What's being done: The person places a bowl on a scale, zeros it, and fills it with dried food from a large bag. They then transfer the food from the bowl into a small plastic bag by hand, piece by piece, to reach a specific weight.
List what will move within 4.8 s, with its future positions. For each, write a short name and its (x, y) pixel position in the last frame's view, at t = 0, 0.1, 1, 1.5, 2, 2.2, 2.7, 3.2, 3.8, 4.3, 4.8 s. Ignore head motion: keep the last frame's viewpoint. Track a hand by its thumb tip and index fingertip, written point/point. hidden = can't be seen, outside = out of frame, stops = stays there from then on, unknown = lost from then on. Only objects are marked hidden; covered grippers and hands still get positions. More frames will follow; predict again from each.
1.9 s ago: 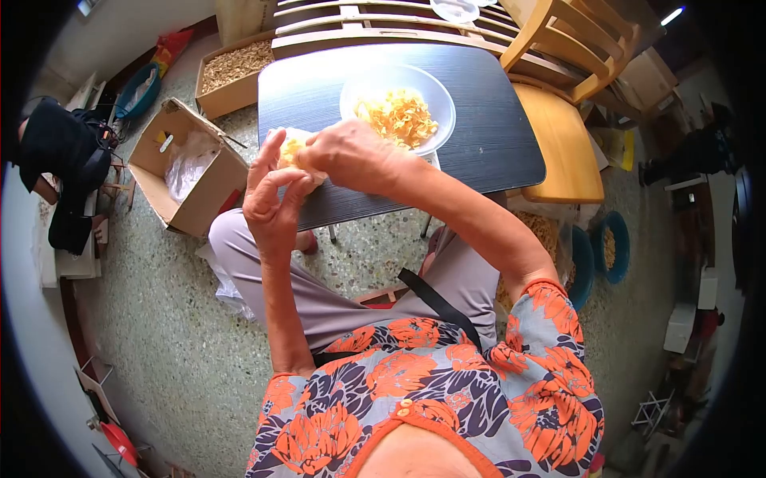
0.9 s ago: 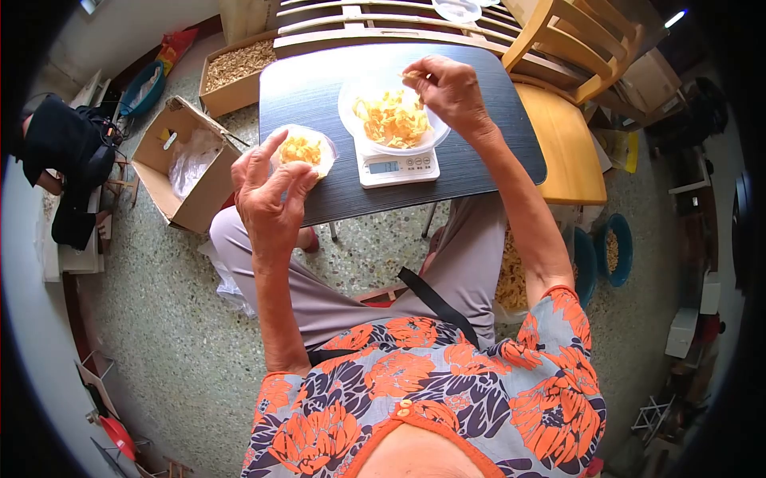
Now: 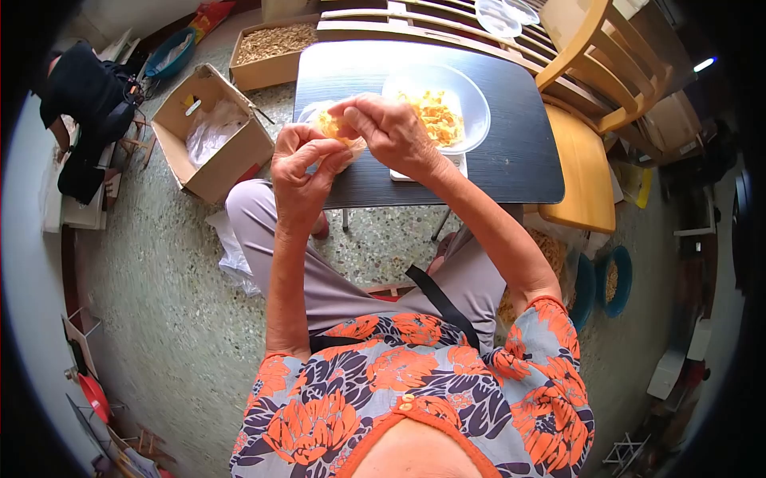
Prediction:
small clear plastic bag: (330, 129) (326, 134) (333, 139) (348, 126) (350, 128) (348, 124) (341, 117) (336, 124) (332, 120) (344, 125) (347, 124)
pinch of yellow dried food strips: hidden hidden hidden (439, 111) (444, 101) (447, 98) (345, 112) hidden hidden hidden hidden
left hand: (347, 155)/(342, 143) (344, 157)/(338, 144) (331, 142)/(325, 136) (345, 127)/(341, 121) (350, 146)/(348, 135) (348, 143)/(346, 132) (353, 147)/(350, 135) (347, 150)/(341, 140) stops
right hand: (341, 121)/(337, 106) (341, 130)/(331, 115) (396, 114)/(392, 97) (442, 130)/(446, 116) (449, 104)/(448, 101) (450, 98)/(449, 99) (354, 107)/(350, 105) (353, 117)/(347, 106) (343, 158)/(335, 142) (430, 108)/(426, 96) (435, 113)/(432, 105)

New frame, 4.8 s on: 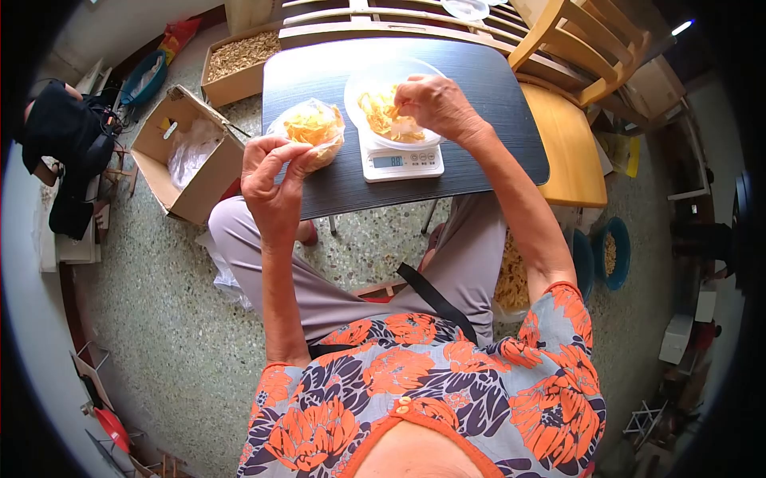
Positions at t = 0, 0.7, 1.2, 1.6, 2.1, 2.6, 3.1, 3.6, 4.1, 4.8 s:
pinch of yellow dried food strips: (394, 108) (435, 53) (306, 121) hidden hidden hidden hidden hidden hidden hidden
pinch of yellow dried food strips: hidden hidden hidden hidden hidden (399, 106) (374, 73) (298, 131) hidden hidden
right hand: (403, 107)/(399, 99) (441, 52)/(434, 55) (319, 114)/(313, 108) (336, 155)/(319, 151) (405, 92)/(405, 82) (397, 102)/(403, 98) (386, 73)/(378, 74) (318, 153)/(310, 149) (372, 115)/(381, 92) (389, 85)/(391, 86)

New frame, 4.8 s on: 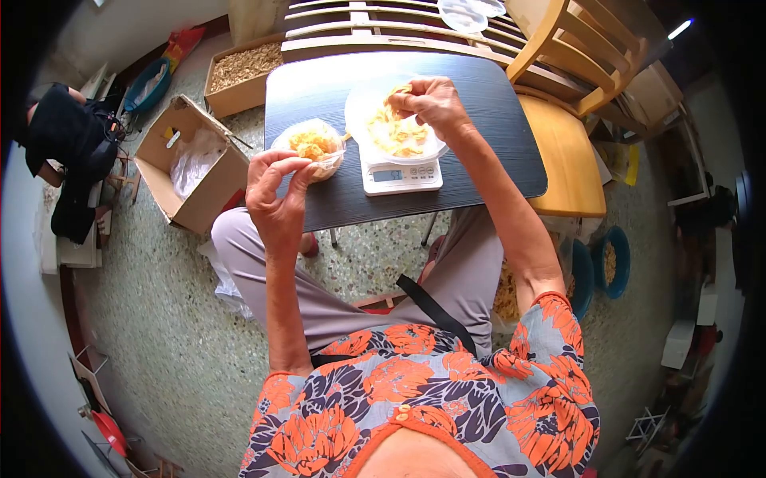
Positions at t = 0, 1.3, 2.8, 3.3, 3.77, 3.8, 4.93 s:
pinch of yellow dried food strips: hidden hidden (382, 121) (384, 99) (306, 144) (302, 144) hidden
right hand: (389, 100)/(391, 101) (332, 165)/(309, 164) (390, 130)/(384, 124) (393, 92)/(384, 93) (315, 141)/(316, 138) (315, 143)/(318, 140) (418, 100)/(406, 92)

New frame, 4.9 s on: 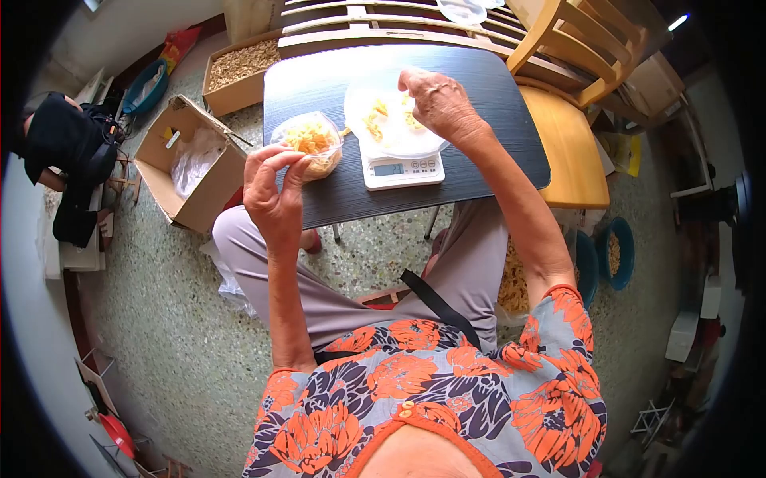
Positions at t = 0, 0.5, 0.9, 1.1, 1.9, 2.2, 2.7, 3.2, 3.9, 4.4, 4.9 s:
small clear plastic bag: hidden (311, 143) (310, 142) (310, 142) (318, 141) (296, 143) (302, 148) (307, 147) (314, 148) (300, 153) (309, 151)
pinch of yellow dried food strips: (377, 119) (377, 119) (376, 116) (374, 115) (353, 99) (294, 138) hidden hidden hidden hidden hidden
right hand: (417, 93)/(405, 86) (396, 110)/(393, 90) (379, 131)/(382, 103) (384, 121)/(385, 112) (357, 91)/(356, 93) (306, 145)/(309, 139) (314, 138)/(312, 126) (371, 123)/(377, 105) (370, 95)/(369, 96) (309, 150)/(307, 147) (388, 115)/(393, 102)

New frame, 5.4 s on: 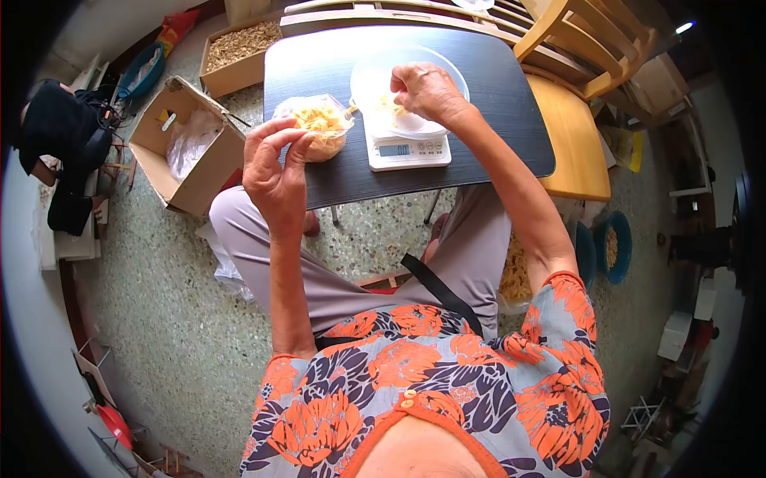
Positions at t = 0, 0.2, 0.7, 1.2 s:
right hand: (398, 104)/(400, 91) (389, 91)/(401, 88) (388, 103)/(390, 97) (366, 77)/(367, 74)

